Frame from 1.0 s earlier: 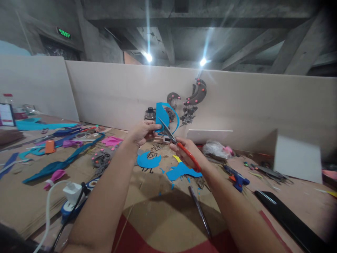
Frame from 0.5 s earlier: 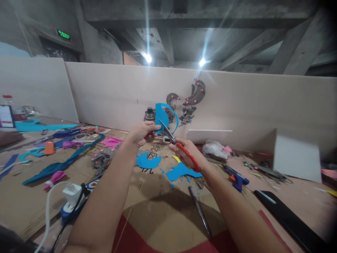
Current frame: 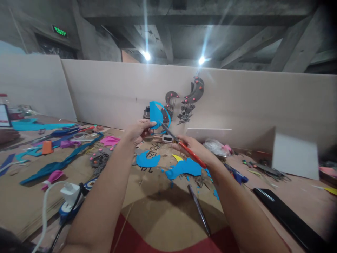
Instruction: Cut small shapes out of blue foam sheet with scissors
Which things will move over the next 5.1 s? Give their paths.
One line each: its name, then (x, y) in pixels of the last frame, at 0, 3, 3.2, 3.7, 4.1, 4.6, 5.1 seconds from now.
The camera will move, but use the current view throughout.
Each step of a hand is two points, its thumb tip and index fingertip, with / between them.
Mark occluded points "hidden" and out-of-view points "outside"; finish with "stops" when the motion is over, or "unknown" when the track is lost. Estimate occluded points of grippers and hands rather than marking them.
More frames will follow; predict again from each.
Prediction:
red-handled scissors: (182, 143) (190, 131) (190, 130) (190, 133) (178, 141) (170, 145) (171, 144)
blue foam sheet with curved cutout: (157, 115) (177, 136) (173, 132) (167, 124) (164, 118) (164, 114) (164, 113)
left hand: (157, 124)/(153, 124) (175, 134)/(168, 137) (169, 130)/(164, 134) (159, 125)/(157, 128) (155, 121)/(153, 123) (157, 121)/(157, 126) (158, 124)/(158, 127)
right hand: (173, 147)/(173, 144) (182, 133)/(184, 125) (181, 132)/(183, 125) (181, 135)/(180, 128) (168, 143)/(175, 150) (161, 144)/(164, 148) (163, 143)/(163, 147)

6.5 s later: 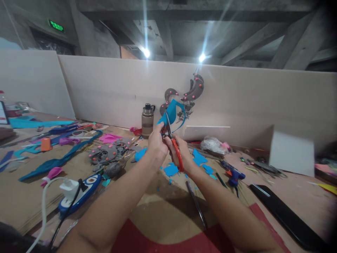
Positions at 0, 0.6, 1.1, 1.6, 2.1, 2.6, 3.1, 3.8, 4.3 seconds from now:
red-handled scissors: (173, 140) (177, 137) (174, 138) (174, 140) (174, 140) (173, 141) (173, 141) (174, 140) (180, 131)
blue foam sheet with curved cutout: (171, 112) (173, 115) (167, 121) (167, 124) (166, 126) (165, 126) (165, 126) (152, 157) (152, 157)
small blue foam cutout: hidden hidden hidden hidden hidden hidden hidden (156, 128) (169, 135)
left hand: (163, 123)/(164, 126) (162, 120)/(161, 121) (156, 122)/(154, 121) unknown
right hand: (164, 139)/(163, 140) (168, 136)/(172, 142) (165, 139)/(170, 144) (165, 141)/(169, 145) (165, 142)/(169, 146) (165, 142)/(170, 147) (164, 143)/(171, 148) (165, 140)/(172, 145) (170, 138)/(173, 127)

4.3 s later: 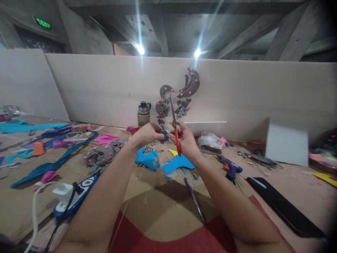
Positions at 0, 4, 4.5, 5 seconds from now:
small blue foam cutout: (165, 133) (162, 118) (160, 117) (158, 118)
left hand: (166, 139)/(164, 139) (163, 119)/(160, 124) (162, 119)/(158, 121) (160, 120)/(155, 122)

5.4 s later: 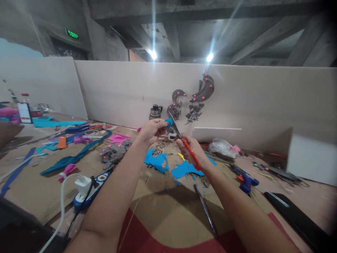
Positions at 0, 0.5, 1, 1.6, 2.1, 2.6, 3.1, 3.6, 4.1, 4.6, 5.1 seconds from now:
red-handled scissors: (183, 139) (182, 140) (184, 139) (192, 134) (206, 132) (193, 136) (180, 140) (179, 141) (181, 141) (185, 138) (185, 137)
small blue foam cutout: (169, 122) (167, 123) (165, 121) (180, 139) (190, 132) (181, 125) (161, 113) (161, 114) (166, 116) (174, 119) (175, 121)
left hand: (170, 124)/(165, 125) (167, 124)/(162, 126) (165, 123)/(161, 124) (182, 142)/(178, 140) (192, 134)/(189, 136) (182, 126)/(178, 129) (161, 116)/(158, 119) (161, 115)/(158, 119) (165, 117)/(163, 120) (175, 121)/(172, 124) (177, 122)/(173, 127)
right hand: (175, 142)/(176, 143) (174, 144)/(178, 145) (179, 141)/(180, 143) (180, 140)/(183, 131) (192, 132)/(199, 127) unknown

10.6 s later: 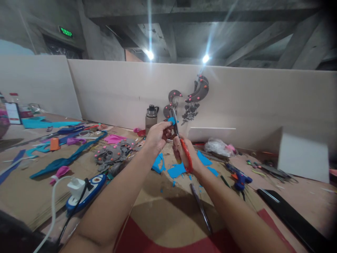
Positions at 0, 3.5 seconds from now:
small blue foam cutout: (172, 121) (164, 125)
left hand: (172, 123)/(169, 124) (164, 126)/(158, 127)

